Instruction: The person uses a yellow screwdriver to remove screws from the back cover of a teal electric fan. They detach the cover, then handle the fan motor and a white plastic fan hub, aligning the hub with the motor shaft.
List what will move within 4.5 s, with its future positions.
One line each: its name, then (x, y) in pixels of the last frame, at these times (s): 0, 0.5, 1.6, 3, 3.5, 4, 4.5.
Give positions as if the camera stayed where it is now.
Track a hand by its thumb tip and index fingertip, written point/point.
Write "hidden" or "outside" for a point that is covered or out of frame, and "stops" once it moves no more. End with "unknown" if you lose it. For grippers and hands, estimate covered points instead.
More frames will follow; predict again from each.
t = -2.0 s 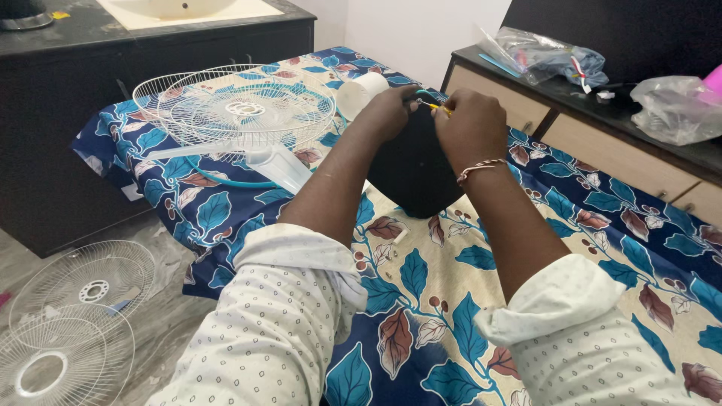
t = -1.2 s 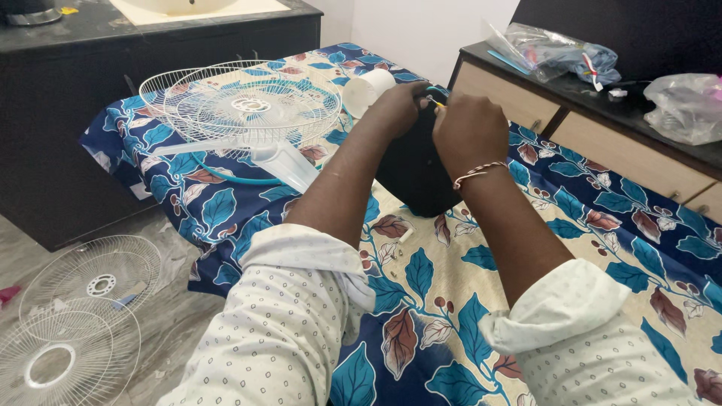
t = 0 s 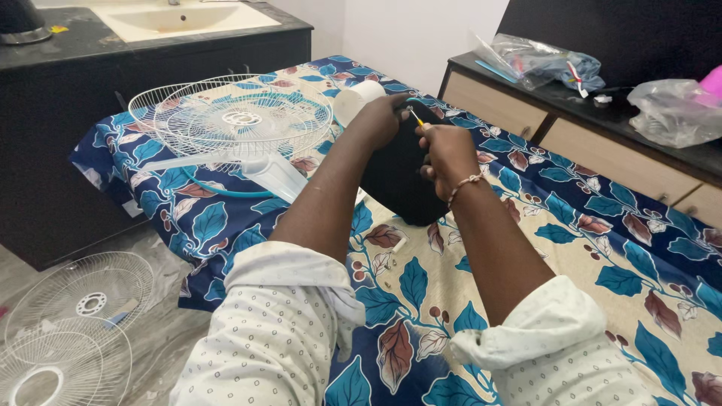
teal fan body with black base cover: (400, 167) (411, 156) stops
yellow screwdriver: (421, 123) (415, 186) (406, 228) hidden (407, 225) stops
left hand: (406, 113)/(410, 96) (379, 142)/(366, 97) (321, 225)/(326, 222) (356, 220)/(358, 214) (336, 215)/(339, 208) (344, 210)/(346, 200) (362, 216)/(364, 212)
right hand: (422, 126)/(415, 134) (412, 194)/(418, 185) (410, 234)/(405, 221) (384, 223)/(386, 218) (397, 214)/(400, 211) (402, 209)/(403, 207) (383, 223)/(382, 218)

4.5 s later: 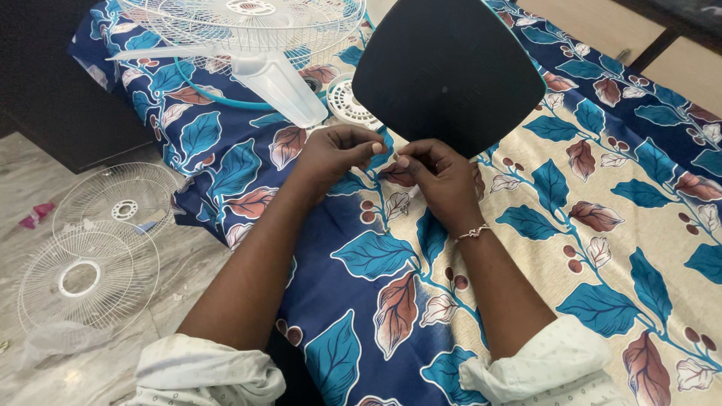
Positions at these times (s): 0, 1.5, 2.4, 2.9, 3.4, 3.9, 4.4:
small screw with black rubber foot: (394, 156) (395, 155) (392, 157) (394, 158) (416, 143) (525, 124) (505, 123)
left hand: (377, 149)/(381, 144) (388, 152)/(384, 147) (390, 162)/(385, 149) (387, 163)/(387, 149) (389, 154)/(386, 135) (417, 134)/(409, 144) (428, 120)/(401, 112)
right hand: (402, 160)/(402, 153) (401, 165)/(401, 158) (399, 164)/(399, 156) (400, 164)/(404, 139) (423, 147)/(421, 139) (524, 127)/(524, 118) (505, 125)/(507, 115)

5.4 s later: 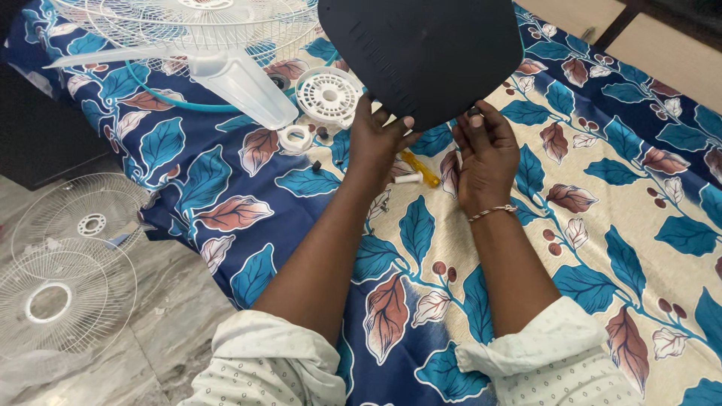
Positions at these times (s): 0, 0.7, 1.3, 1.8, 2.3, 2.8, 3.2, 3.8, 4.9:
teal fan body with black base cover: (420, 47) (440, 53) (445, 58) (449, 57) (451, 61) (450, 52) (444, 42) (445, 45) (451, 56)
yellow screwdriver: (419, 167) (419, 167) (419, 167) (419, 167) (419, 167) (411, 159) (441, 162) (449, 160) (441, 149)
small screw with black rubber foot: (474, 112) (423, 131) (423, 133) (428, 128) hidden hidden hidden hidden hidden
left hand: (411, 120)/(380, 88) (415, 123)/(390, 84) (416, 123)/(391, 85) (428, 127)/(396, 78) (426, 123)/(394, 77) stops
right hand: (475, 117)/(478, 105) (429, 139)/(431, 127) (425, 141)/(428, 130) (429, 133)/(432, 124) (453, 136)/(444, 130) (423, 166)/(427, 161) (444, 162)/(450, 146) (446, 163)/(452, 144) (448, 148)/(462, 153)

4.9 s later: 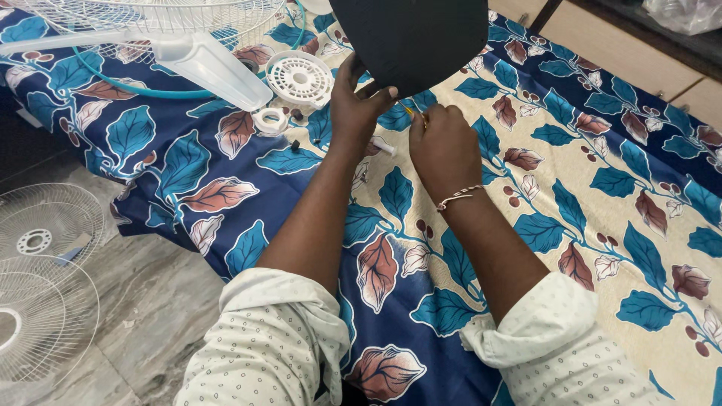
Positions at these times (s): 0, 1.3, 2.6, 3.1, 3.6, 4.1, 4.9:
teal fan body with black base cover: (411, 34) (406, 25) (404, 23) (400, 24) (398, 27) (398, 27) (398, 33)
yellow screwdriver: (411, 114) (406, 117) (402, 115) (402, 120) (403, 113) (405, 120) (385, 111)
left hand: (391, 94)/(362, 52) (390, 94)/(360, 52) (389, 97)/(358, 58) (380, 89)/(354, 69) (378, 83)/(356, 55) stops
right hand: (416, 115)/(427, 120) (414, 120)/(419, 119) (406, 122)/(414, 134) (402, 126)/(418, 124) (413, 109)/(417, 114) (402, 125)/(417, 115) (395, 112)/(405, 114)

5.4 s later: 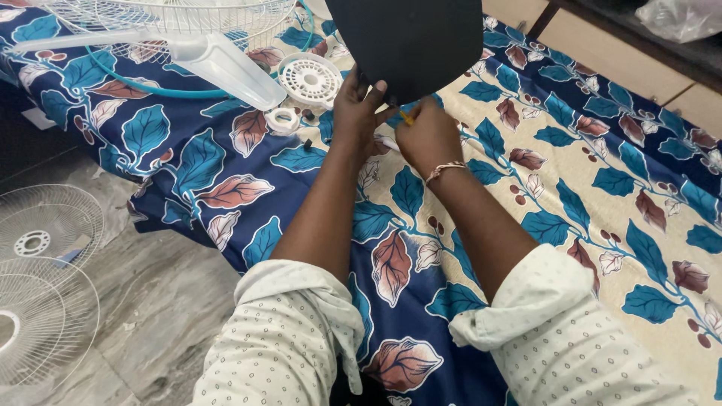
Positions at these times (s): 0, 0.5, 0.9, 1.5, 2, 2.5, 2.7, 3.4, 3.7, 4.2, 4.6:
teal fan body with black base cover: (407, 37) (408, 42) (410, 40) (406, 36) (406, 36) (409, 28) (406, 23) stops
right hand: (401, 119)/(414, 108) (391, 119)/(401, 121) (404, 103)/(399, 114) (390, 102)/(403, 103) (402, 111)/(407, 101) (393, 105)/(400, 113) (403, 102)/(397, 114) (406, 120)/(415, 112) (406, 119)/(414, 112) stops

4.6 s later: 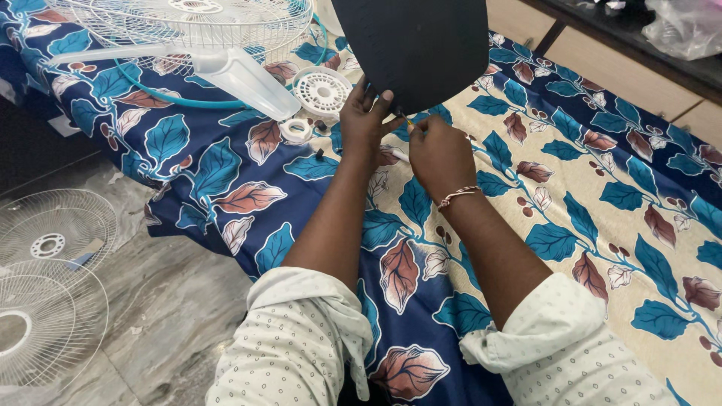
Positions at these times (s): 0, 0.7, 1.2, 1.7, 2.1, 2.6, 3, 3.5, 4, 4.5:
teal fan body with black base cover: (412, 42) (413, 41) (414, 41) (414, 40) (413, 44) (416, 45) (418, 46) (423, 51) (426, 53) (414, 55)
yellow screwdriver: (412, 126) (410, 127) (411, 124) (409, 124) (408, 124) hidden hidden hidden hidden (442, 134)
left hand: (389, 93)/(371, 73) (391, 93)/(374, 73) (392, 93)/(372, 74) (392, 93)/(374, 73) (391, 94)/(371, 75) (395, 99)/(374, 77) (397, 102)/(377, 82) (396, 103)/(380, 84) (397, 102)/(382, 83) (396, 102)/(380, 96)
right hand: (413, 128)/(420, 131) (410, 130)/(421, 134) (415, 130)/(423, 133) (411, 129)/(420, 131) (411, 129)/(422, 133) (401, 140)/(405, 144) (398, 143)/(408, 134) (415, 140)/(407, 133) (415, 126)/(409, 129) (433, 139)/(446, 137)

